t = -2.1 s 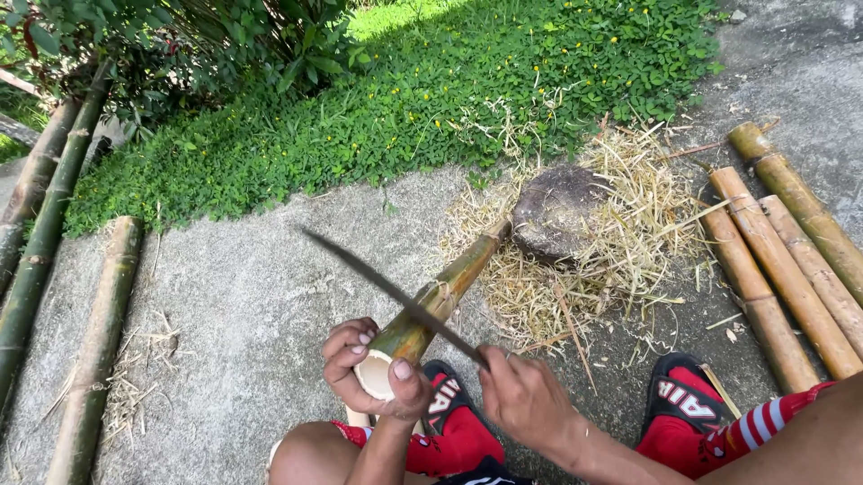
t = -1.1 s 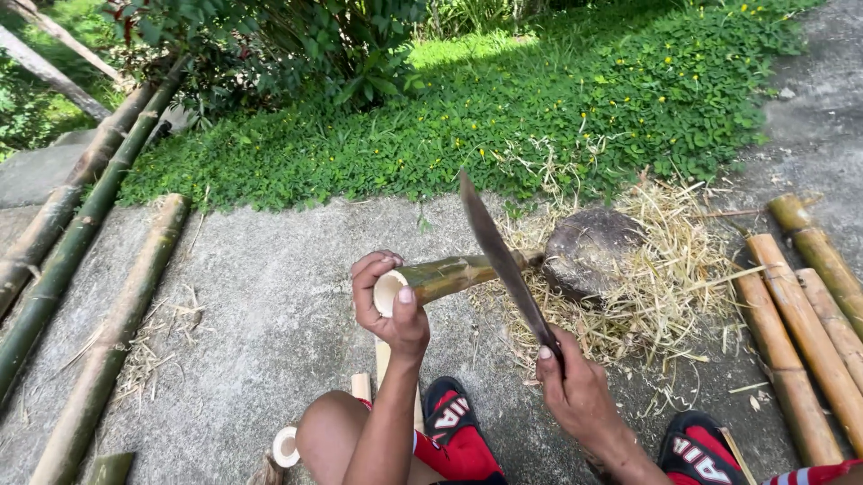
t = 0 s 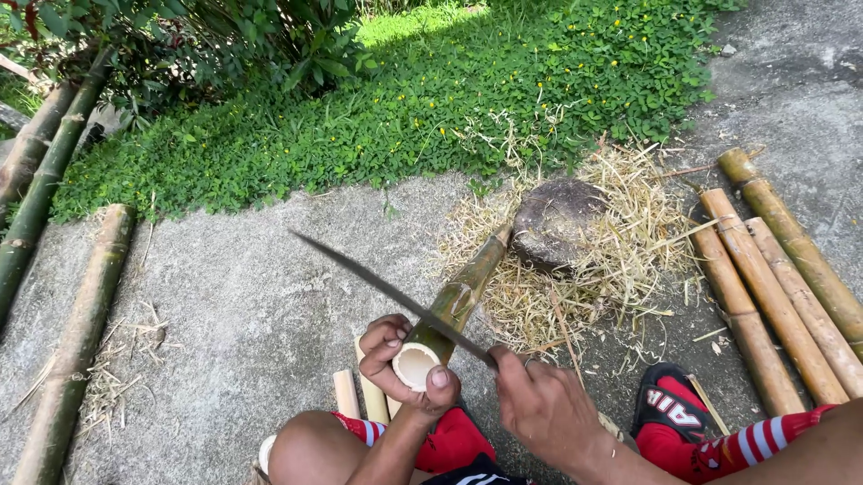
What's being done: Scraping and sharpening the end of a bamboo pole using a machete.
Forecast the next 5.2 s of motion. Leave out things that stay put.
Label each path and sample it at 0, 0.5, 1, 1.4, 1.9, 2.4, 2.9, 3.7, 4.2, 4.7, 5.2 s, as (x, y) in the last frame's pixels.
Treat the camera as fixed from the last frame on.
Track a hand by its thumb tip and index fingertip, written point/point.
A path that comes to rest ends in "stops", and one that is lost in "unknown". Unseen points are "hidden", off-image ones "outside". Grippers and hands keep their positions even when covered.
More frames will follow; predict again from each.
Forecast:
short green bamboo tube: (454, 302) (455, 300) (453, 293) (449, 288) (437, 278) (444, 273) (447, 275) (446, 274) (448, 282) (438, 284) (441, 269)
machete: (405, 302) (421, 291) (418, 298) (410, 289) (447, 259) (410, 267) (404, 276) (420, 263) (387, 295) (479, 254) (557, 294)
left hand: (438, 371)/(395, 347) (439, 376)/(394, 353) (443, 363)/(399, 338) (429, 344)/(390, 323) (407, 323)/(374, 304) (415, 319)/(380, 304) (416, 315)/(373, 306) (418, 321)/(378, 308) (420, 326)/(380, 314) (400, 328)/(364, 313) (401, 295)/(373, 268)
right hand: (502, 377)/(497, 351) (512, 363)/(516, 356) (509, 370)/(508, 349) (504, 355)/(501, 350) (515, 320)/(508, 324) (488, 335)/(485, 323) (485, 342)/(483, 354) (494, 334)/(487, 330) (487, 354)/(474, 339) (522, 309)/(519, 328) (558, 364)/(548, 361)

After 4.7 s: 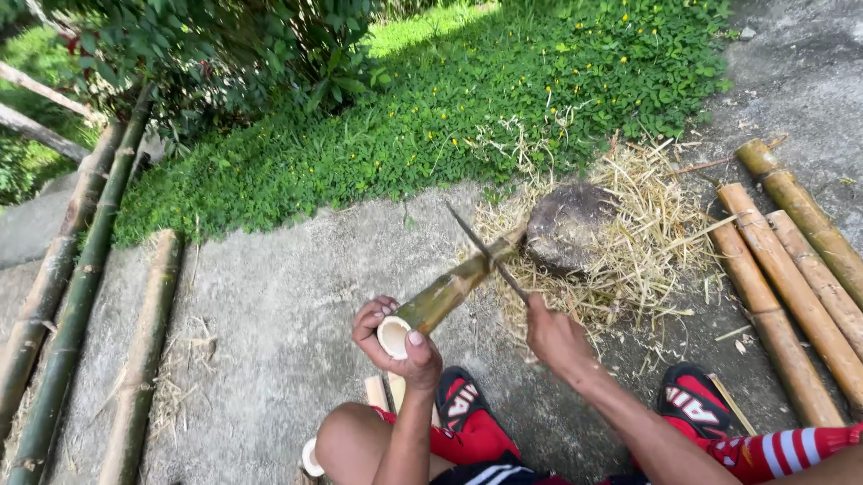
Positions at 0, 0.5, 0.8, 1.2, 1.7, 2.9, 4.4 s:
short green bamboo tube: (448, 291) (449, 278) (456, 285) (467, 293) (471, 275) (460, 296) (454, 284)
machete: (491, 259) (570, 296) (551, 281) (427, 291) (430, 275) (472, 275) (414, 289)
left hand: (412, 334)/(379, 321) (412, 304)/(386, 278) (424, 310)/(401, 294) (440, 333)/(410, 320) (446, 333)/(417, 321) (436, 318)/(408, 306) (431, 322)/(404, 315)
right hand: (535, 312)/(533, 331) (573, 366)/(563, 362) (574, 374)/(563, 361) (515, 382)/(507, 370) (509, 349)/(516, 349) (534, 340)/(532, 337) (503, 353)/(507, 356)

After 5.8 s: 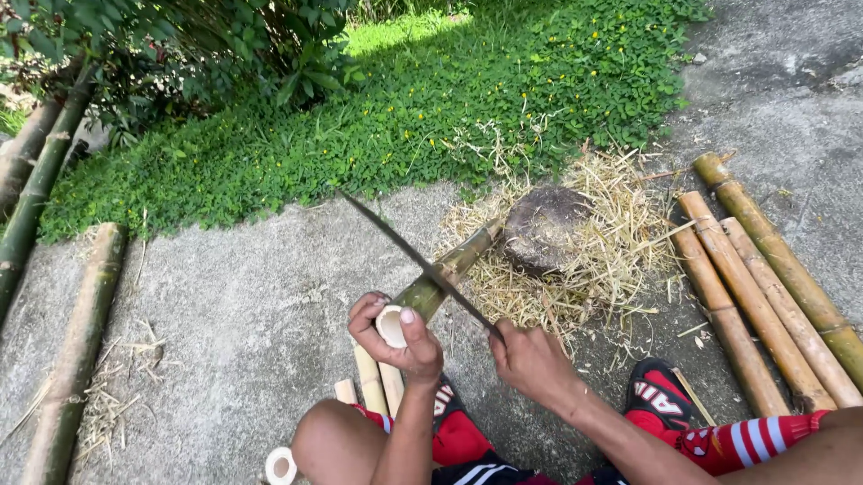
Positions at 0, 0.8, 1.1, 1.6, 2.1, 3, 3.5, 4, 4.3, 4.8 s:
machete: (429, 271) (401, 291) (403, 281) (413, 271) (453, 260) (438, 270) (484, 264) (380, 289) (436, 276) (437, 271)
left hand: (407, 316)/(379, 311) (414, 322)/(385, 316) (413, 324)/(385, 319) (403, 326)/(376, 320) (395, 316)/(368, 313) (408, 320)/(372, 316) (411, 312)/(377, 297) (429, 333)/(392, 322) (424, 338)/(392, 326) (424, 327)/(391, 315)
right hand: (502, 339)/(500, 339) (478, 350)/(482, 348) (480, 353)/(482, 349) (494, 343)/(492, 343) (509, 323)/(507, 328) (501, 332)/(502, 338) (518, 335)/(513, 348) (481, 373)/(482, 367) (503, 342)/(502, 350) (503, 334)/(505, 343)

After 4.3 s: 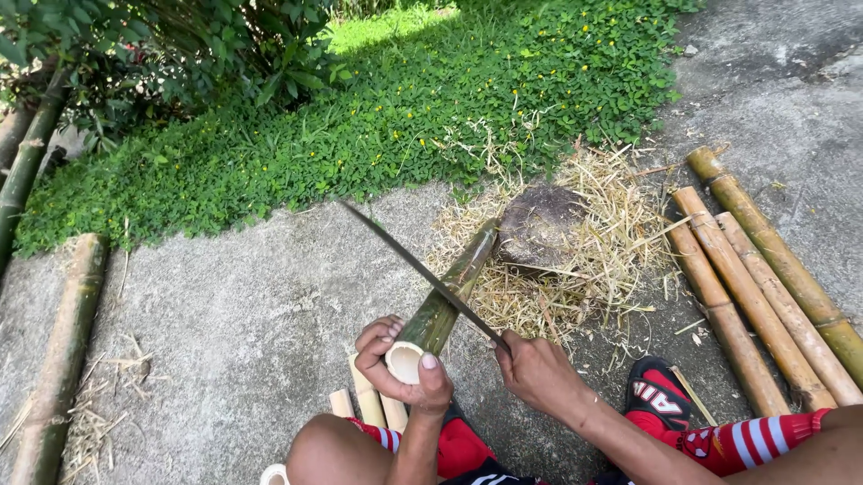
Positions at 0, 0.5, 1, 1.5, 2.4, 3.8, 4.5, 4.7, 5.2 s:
short green bamboo tube: (444, 299) (445, 292) (442, 295) (437, 286) (445, 288) (434, 287) (438, 285) (440, 286) (445, 280)
machete: (431, 280) (432, 275) (438, 278) (393, 300) (415, 280) (398, 286) (468, 264) (488, 263) (443, 287)
left hand: (422, 350)/(388, 337) (422, 340)/(387, 326) (411, 337)/(379, 326) (411, 335)/(377, 324) (423, 330)/(390, 318) (414, 328)/(381, 315) (412, 330)/(381, 315) (417, 331)/(371, 310) (415, 324)/(385, 310)
right hand: (502, 348)/(500, 355) (501, 339)/(503, 348) (506, 344)/(501, 352) (500, 350)/(502, 354) (495, 351)/(496, 356) (491, 352)/(490, 360) (513, 335)/(509, 342) (532, 343)/(524, 333) (519, 371)/(513, 345)

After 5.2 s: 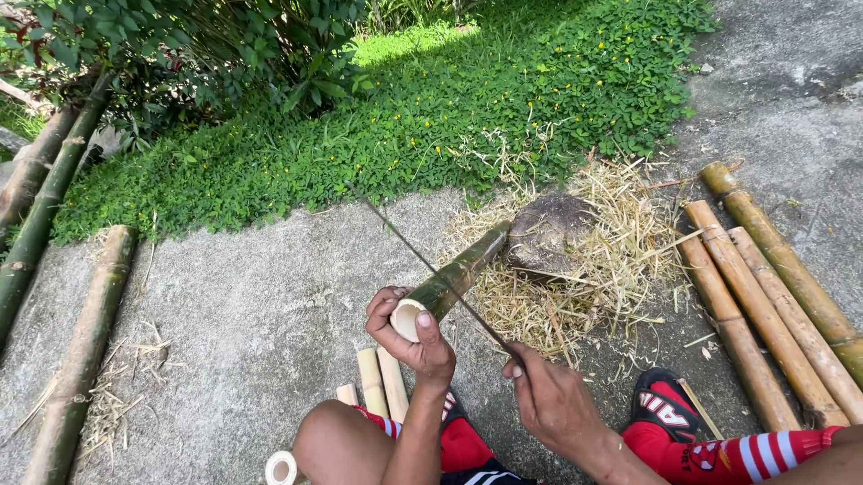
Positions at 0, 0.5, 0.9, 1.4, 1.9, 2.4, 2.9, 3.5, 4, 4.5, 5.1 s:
machete: (449, 288) (403, 283) (426, 274) (424, 267) (441, 265) (529, 263) (387, 288) (408, 279) (415, 276) (473, 254) (388, 284)
right hand: (521, 370)/(515, 345) (498, 363)/(491, 331) (511, 347)/(507, 335) (512, 333)/(515, 339) (514, 324)/(513, 330) (552, 315)/(555, 327) (491, 356)/(485, 336) (501, 346)/(494, 336) (502, 321)/(499, 316) (524, 313)/(523, 316) (491, 344)/(486, 330)

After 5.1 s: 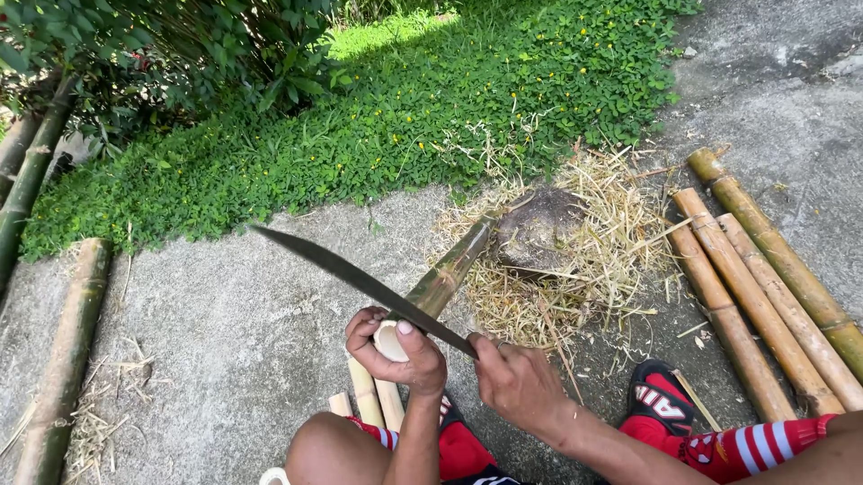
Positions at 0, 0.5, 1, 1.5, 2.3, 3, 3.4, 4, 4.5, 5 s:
machete: (379, 292) (410, 277) (393, 291) (409, 277) (387, 301) (413, 288) (468, 260) (381, 293) (395, 302) (481, 276)
left hand: (404, 325)/(379, 325) (400, 320)/(374, 320) (401, 320)/(378, 318) (399, 323)/(377, 321) (401, 329)/(378, 326) (401, 327)/(378, 322) (414, 320)/(385, 303) (416, 327)/(391, 325) (412, 330)/(394, 325) (416, 326)/(393, 316)
right hand: (487, 351)/(481, 336) (494, 336)/(488, 326) (497, 341)/(489, 335) (495, 328)/(490, 323) (495, 346)/(492, 340) (505, 327)/(502, 327) (519, 334)/(516, 334) (487, 368)/(483, 341) (498, 356)/(495, 345) (533, 342)/(530, 342)

